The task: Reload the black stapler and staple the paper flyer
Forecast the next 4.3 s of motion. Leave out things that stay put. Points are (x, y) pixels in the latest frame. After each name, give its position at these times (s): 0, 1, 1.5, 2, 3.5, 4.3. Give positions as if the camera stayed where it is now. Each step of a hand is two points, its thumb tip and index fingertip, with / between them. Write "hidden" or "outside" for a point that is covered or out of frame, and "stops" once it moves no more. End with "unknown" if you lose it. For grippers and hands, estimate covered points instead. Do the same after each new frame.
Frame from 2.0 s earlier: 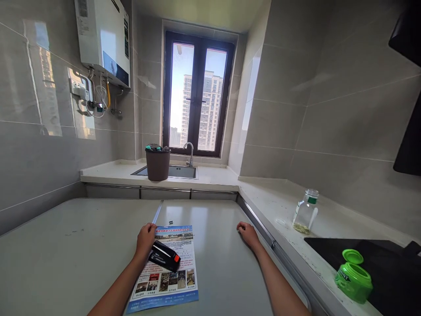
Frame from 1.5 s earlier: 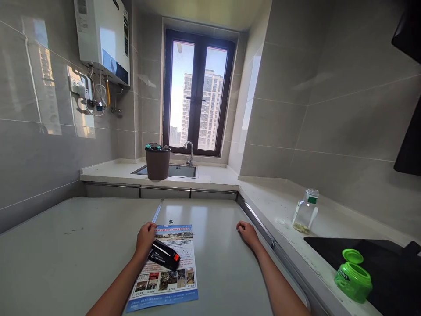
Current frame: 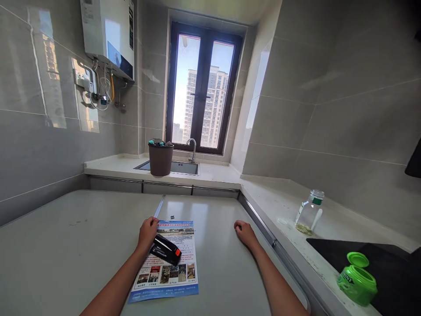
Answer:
black stapler with red button: (166, 250) (164, 248) (193, 241) (199, 241) (202, 242) (203, 241)
blue and white paper flyer: (168, 258) (168, 258) (197, 247) (203, 248) stops
left hand: (157, 219)/(159, 224) (156, 219)/(158, 223) (170, 222)/(170, 226) (183, 252)/(189, 245) (187, 248)/(191, 242) (188, 250)/(193, 244)
right hand: (238, 227)/(234, 229) (165, 263)/(165, 247) (195, 255)/(194, 244) (203, 251)/(197, 235) (206, 252)/(205, 241) (212, 230)/(211, 236)

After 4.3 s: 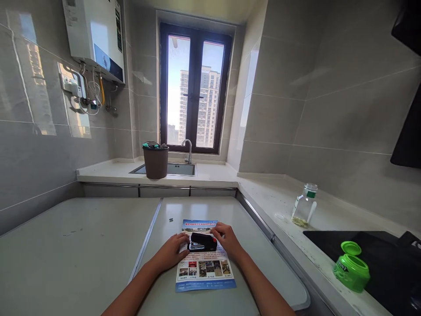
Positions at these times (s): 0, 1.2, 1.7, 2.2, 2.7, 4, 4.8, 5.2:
left hand: (188, 252)/(192, 246) (187, 253)/(190, 245) (187, 253)/(190, 243) (187, 247)/(188, 229) (185, 235)/(189, 235) (180, 228)/(181, 229) (189, 249)/(190, 246) (191, 258)/(192, 252)
right hand: (211, 230)/(211, 236) (217, 234)/(227, 238) (209, 235)/(209, 236) (205, 246)/(203, 237) (201, 244)/(194, 243) (211, 243)/(208, 233) (198, 253)/(195, 243) (194, 256)/(189, 255)

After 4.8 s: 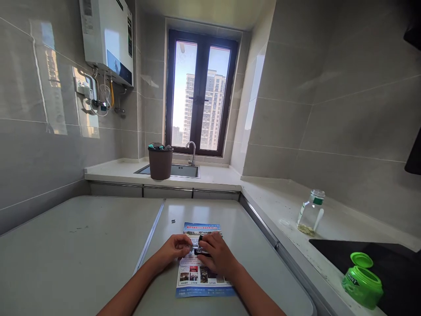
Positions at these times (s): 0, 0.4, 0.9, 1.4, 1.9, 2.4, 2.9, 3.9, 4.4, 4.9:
left hand: (191, 251)/(191, 248) (193, 261)/(193, 255) (192, 260)/(193, 252) (190, 249)/(194, 243) (185, 235)/(187, 241) (183, 230)/(183, 237) (179, 227)/(178, 235) (173, 237)/(178, 228) stops
right hand: (199, 256)/(197, 246) (196, 259)/(190, 257) (196, 256)/(194, 252) (202, 246)/(198, 243) (230, 230)/(227, 231) (230, 232)/(227, 226) (226, 234)/(220, 231) stops

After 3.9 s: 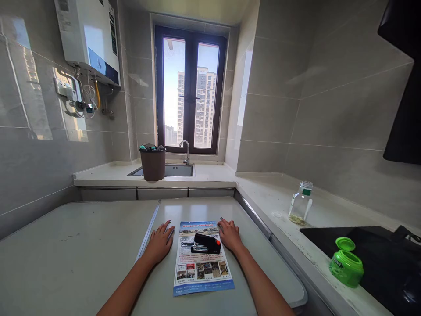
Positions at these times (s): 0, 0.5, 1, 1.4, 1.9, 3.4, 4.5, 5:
left hand: (170, 237)/(174, 228) (170, 238)/(174, 228) (170, 238)/(174, 228) (171, 238)/(175, 228) (171, 233)/(173, 231) (189, 242)/(190, 242) (190, 247)/(191, 248) (188, 251)/(189, 245)
right hand: (221, 230)/(217, 226) (221, 229)/(217, 226) (221, 230)/(217, 226) (221, 230)/(217, 226) (221, 230)/(217, 226) (201, 249)/(199, 239) stops

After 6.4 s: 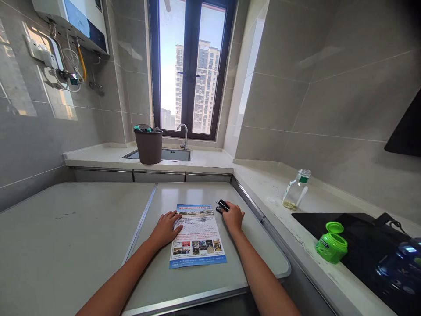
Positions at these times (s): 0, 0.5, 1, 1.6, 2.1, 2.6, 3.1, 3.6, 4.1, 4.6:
black stapler with red button: (223, 207) (220, 210) (217, 213) (212, 214) (208, 214) stops
right hand: (223, 209)/(222, 202) (222, 211)/(219, 202) (216, 217)/(212, 208) (210, 216)/(206, 208) (209, 216)/(201, 210) stops

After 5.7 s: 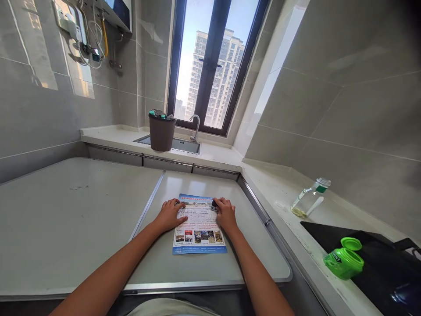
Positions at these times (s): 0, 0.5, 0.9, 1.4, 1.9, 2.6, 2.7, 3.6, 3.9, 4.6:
black stapler with red button: (216, 205) (222, 205) (224, 204) (230, 203) (200, 214) (207, 224) (215, 227) (227, 230) stops
blue and white paper flyer: (199, 223) (199, 223) (199, 223) (199, 222) (198, 223) (209, 228) (217, 230) (225, 229) stops
left hand: (185, 218)/(185, 208) (185, 216)/(185, 207) (185, 216)/(185, 206) (185, 217)/(185, 206) (182, 214)/(185, 207) (176, 209)/(182, 207) (176, 209)/(182, 207) (175, 197)/(174, 203) stops
right hand: (220, 209)/(212, 200) (225, 206)/(223, 198) (228, 208)/(225, 200) (231, 205)/(233, 197) (198, 216)/(198, 205) (209, 230)/(204, 219) (217, 233)/(212, 220) (237, 203)/(237, 208) (235, 205)/(235, 210) (234, 206)/(234, 210)

